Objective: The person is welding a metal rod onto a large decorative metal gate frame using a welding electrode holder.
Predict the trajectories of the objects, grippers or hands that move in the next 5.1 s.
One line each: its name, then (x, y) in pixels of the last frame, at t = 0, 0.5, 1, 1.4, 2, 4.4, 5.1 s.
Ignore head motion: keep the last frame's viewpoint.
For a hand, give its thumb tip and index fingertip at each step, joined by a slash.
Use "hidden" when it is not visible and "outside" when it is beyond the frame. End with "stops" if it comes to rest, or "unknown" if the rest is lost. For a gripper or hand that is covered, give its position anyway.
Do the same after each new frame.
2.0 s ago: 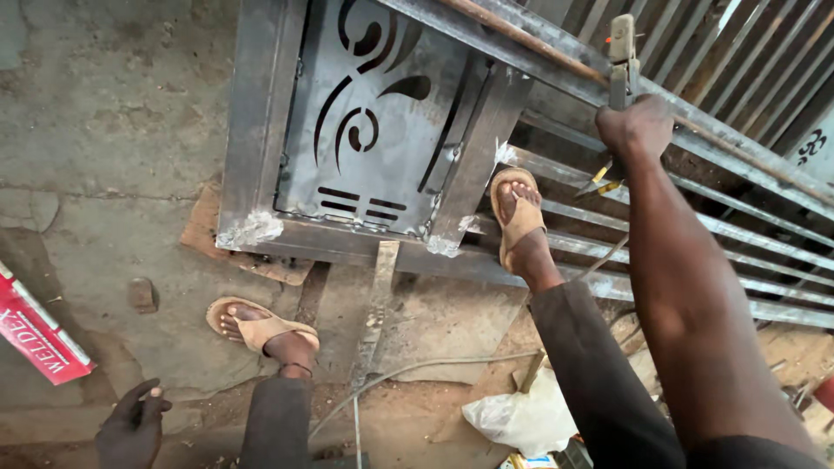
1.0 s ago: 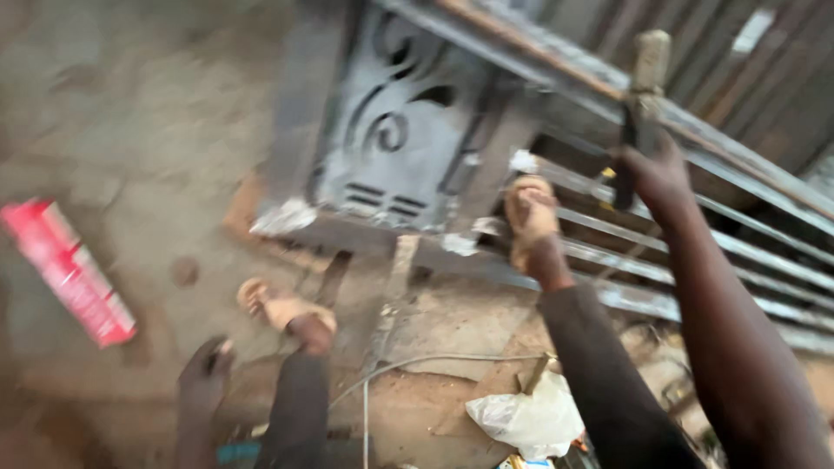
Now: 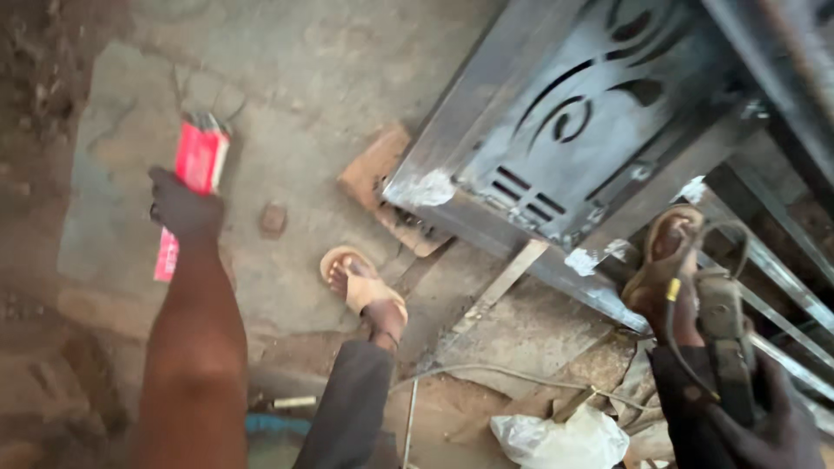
welding electrode holder: (726, 341) (740, 347) outside outside outside outside outside
red Weldex electrode box: (192, 189) (338, 205) outside outside outside (796, 150) (796, 150)
left hand: (212, 188)/(157, 171) (289, 201)/(274, 196) (683, 163)/(678, 152) outside (829, 50)/outside outside outside
right hand: (708, 403)/(746, 345) (708, 393)/(759, 357) (817, 376)/(792, 362) outside/(816, 356) outside/(816, 349) outside outside

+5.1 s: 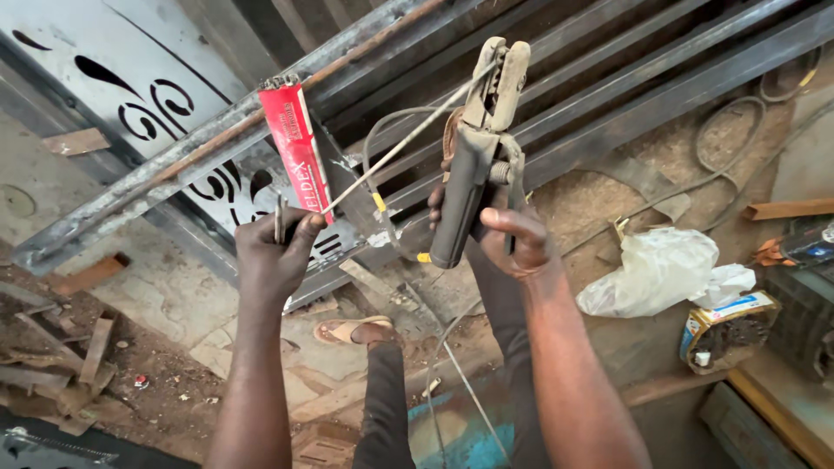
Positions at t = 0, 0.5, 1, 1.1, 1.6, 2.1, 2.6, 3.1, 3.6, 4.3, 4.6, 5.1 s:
welding electrode holder: (481, 143) (486, 131) (542, 79) (554, 92) (486, 63) outside outside (425, 44) outside outside outside outside
single welding electrode: (410, 137) (353, 113) outside outside outside outside outside outside outside outside outside outside
small bunch of welding electrodes: (280, 219) (183, 160) outside hidden (376, 41) (252, 6) (266, 31) (289, 29) (254, 84) (269, 94) (267, 84) (261, 68)
left hand: (321, 217)/(317, 219) (215, 168)/(205, 165) outside unknown
right hand: (490, 218)/(455, 161) (466, 201)/(465, 162) (537, 117)/(525, 109) (578, 115)/(535, 106) (416, 64)/(501, 79) outside outside (392, 47)/(421, 58) outside outside outside outside

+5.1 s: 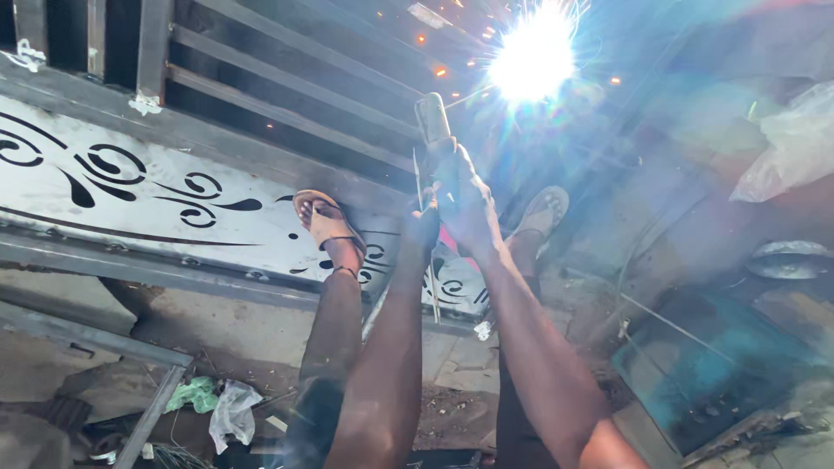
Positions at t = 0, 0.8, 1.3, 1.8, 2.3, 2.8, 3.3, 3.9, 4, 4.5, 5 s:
welding electrode holder: (439, 138) (440, 134) (437, 133) (436, 131) (438, 133) (458, 133) (587, 201) (582, 184) stops
single welding electrode: (469, 96) (476, 90) (475, 89) (476, 88) (474, 91) (539, 109) (583, 121) (572, 122) (571, 124) (568, 134) (571, 136)
small bunch of welding electrodes: (422, 211) (422, 208) (419, 208) (416, 206) (417, 207) (473, 216) (542, 226) (549, 213) stops
left hand: (436, 192)/(445, 196) (432, 185)/(442, 189) (429, 186)/(437, 188) (426, 184)/(431, 188) (426, 183)/(434, 186) (435, 194)/(438, 187) (578, 227)/(575, 203) (575, 213)/(570, 187) (586, 212)/(579, 188) (578, 211)/(572, 195) (584, 208)/(572, 193)
right hand: (442, 188)/(462, 142) (441, 179)/(463, 137) (435, 179)/(461, 135) (434, 174)/(455, 131) (437, 175)/(454, 134) (446, 181)/(477, 148) (559, 218)/(548, 216) (573, 200)/(562, 190) (575, 202)/(563, 192) (579, 205)/(567, 195) (582, 206)/(570, 195)

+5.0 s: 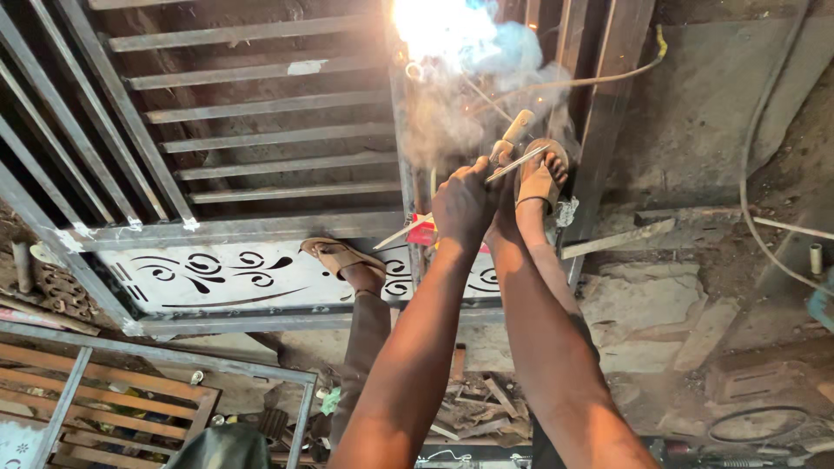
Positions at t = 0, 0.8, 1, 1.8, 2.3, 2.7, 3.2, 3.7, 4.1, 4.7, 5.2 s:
welding electrode holder: (506, 143) (506, 144) (506, 142) (506, 140) (503, 140) (502, 136) (484, 120) (340, 109) (350, 96) (343, 90) (344, 89)
single welding electrode: (482, 94) hidden hidden hidden (471, 81) (480, 85) (446, 37) (323, 5) (326, 31) (321, 30) (317, 33)
small bunch of welding electrodes: (467, 194) (463, 197) (463, 195) (460, 194) (456, 194) (453, 195) (441, 207) (400, 182) (403, 172) (397, 176) (396, 172)
left hand: (498, 175)/(485, 162) (488, 179)/(483, 167) (496, 175)/(482, 172) (485, 174)/(479, 167) (485, 172)/(478, 167) (481, 176)/(475, 158) (452, 186)/(438, 165) (388, 151)/(399, 152) (404, 145)/(409, 136) (385, 138)/(401, 132) (387, 137)/(404, 137)
right hand: (532, 162)/(520, 153) (535, 158)/(521, 149) (532, 158)/(516, 149) (527, 154)/(506, 148) (526, 154)/(504, 147) (508, 158)/(487, 153) (458, 163)/(476, 134) (365, 162)/(356, 99) (356, 141)/(351, 84) (340, 138)/(340, 78) (333, 134)/(336, 75)

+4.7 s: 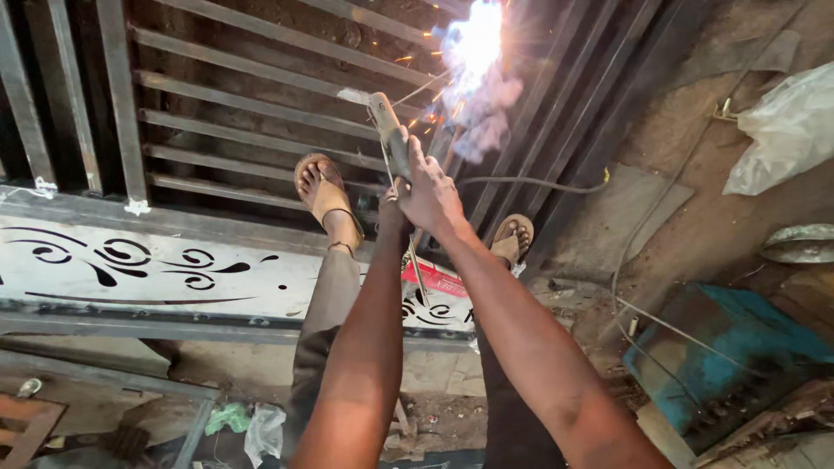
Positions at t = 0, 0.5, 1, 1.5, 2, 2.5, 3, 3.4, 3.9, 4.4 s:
welding electrode holder: (391, 133) (394, 133) (395, 132) (395, 132) (402, 124) (407, 119) (408, 120) (408, 118) (423, 107) (558, 177)
single welding electrode: (417, 91) (415, 93) (418, 91) (421, 87) (424, 83) (427, 79) (423, 80) (420, 78) (484, 90) (542, 101)
small bunch of welding electrodes: (401, 215) (402, 212) (403, 208) (402, 208) (401, 188) (407, 183) (408, 184) (408, 182) (410, 179) (491, 226)
left hand: (402, 179)/(414, 177) (404, 179)/(416, 183) (409, 177)/(418, 177) (410, 177)/(420, 172) (412, 184)/(411, 176) (416, 187)/(416, 179) (410, 178)/(413, 172) (413, 177)/(415, 170) (416, 174)/(418, 169) (528, 220)/(516, 203)
right hand: (400, 187)/(417, 135) (398, 183)/(416, 133) (402, 184)/(418, 133) (404, 180)/(417, 133) (409, 177)/(416, 144) (412, 170)/(424, 125) (414, 166)/(416, 118) (419, 164)/(421, 120) (431, 158)/(441, 116) (532, 201)/(539, 186)

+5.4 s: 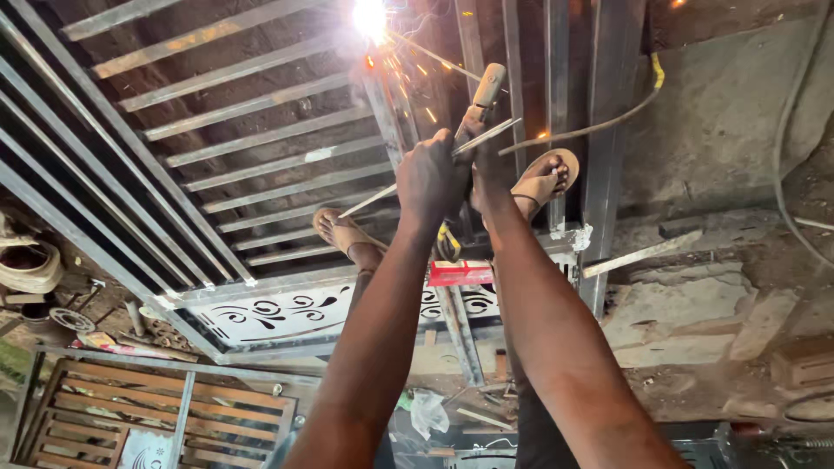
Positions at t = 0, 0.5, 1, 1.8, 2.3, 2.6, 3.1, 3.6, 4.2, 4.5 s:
welding electrode holder: (477, 115) (476, 110) (478, 107) (477, 105) (476, 106) (476, 105) (475, 105) (472, 103) (459, 94) (457, 84)
small bunch of welding electrodes: (433, 168) (430, 171) (430, 171) (430, 169) (429, 169) (428, 170) (427, 170) (425, 172) (414, 183) (416, 180)
left hand: (472, 149)/(447, 156) (466, 152)/(448, 157) (470, 148)/(449, 157) (468, 147)/(449, 156) (468, 149)/(450, 155) (469, 149)/(450, 154) (467, 148)/(450, 155) (460, 147)/(448, 156) (447, 144)/(438, 156) (431, 166)/(423, 148)
right hand: (472, 121)/(465, 127) (467, 120)/(469, 123) (470, 124)/(466, 125) (468, 121)/(467, 128) (469, 122)/(466, 129) (469, 123)/(466, 127) (469, 122)/(465, 130) (462, 122)/(465, 126) (452, 118)/(457, 113) (447, 131)/(450, 111)

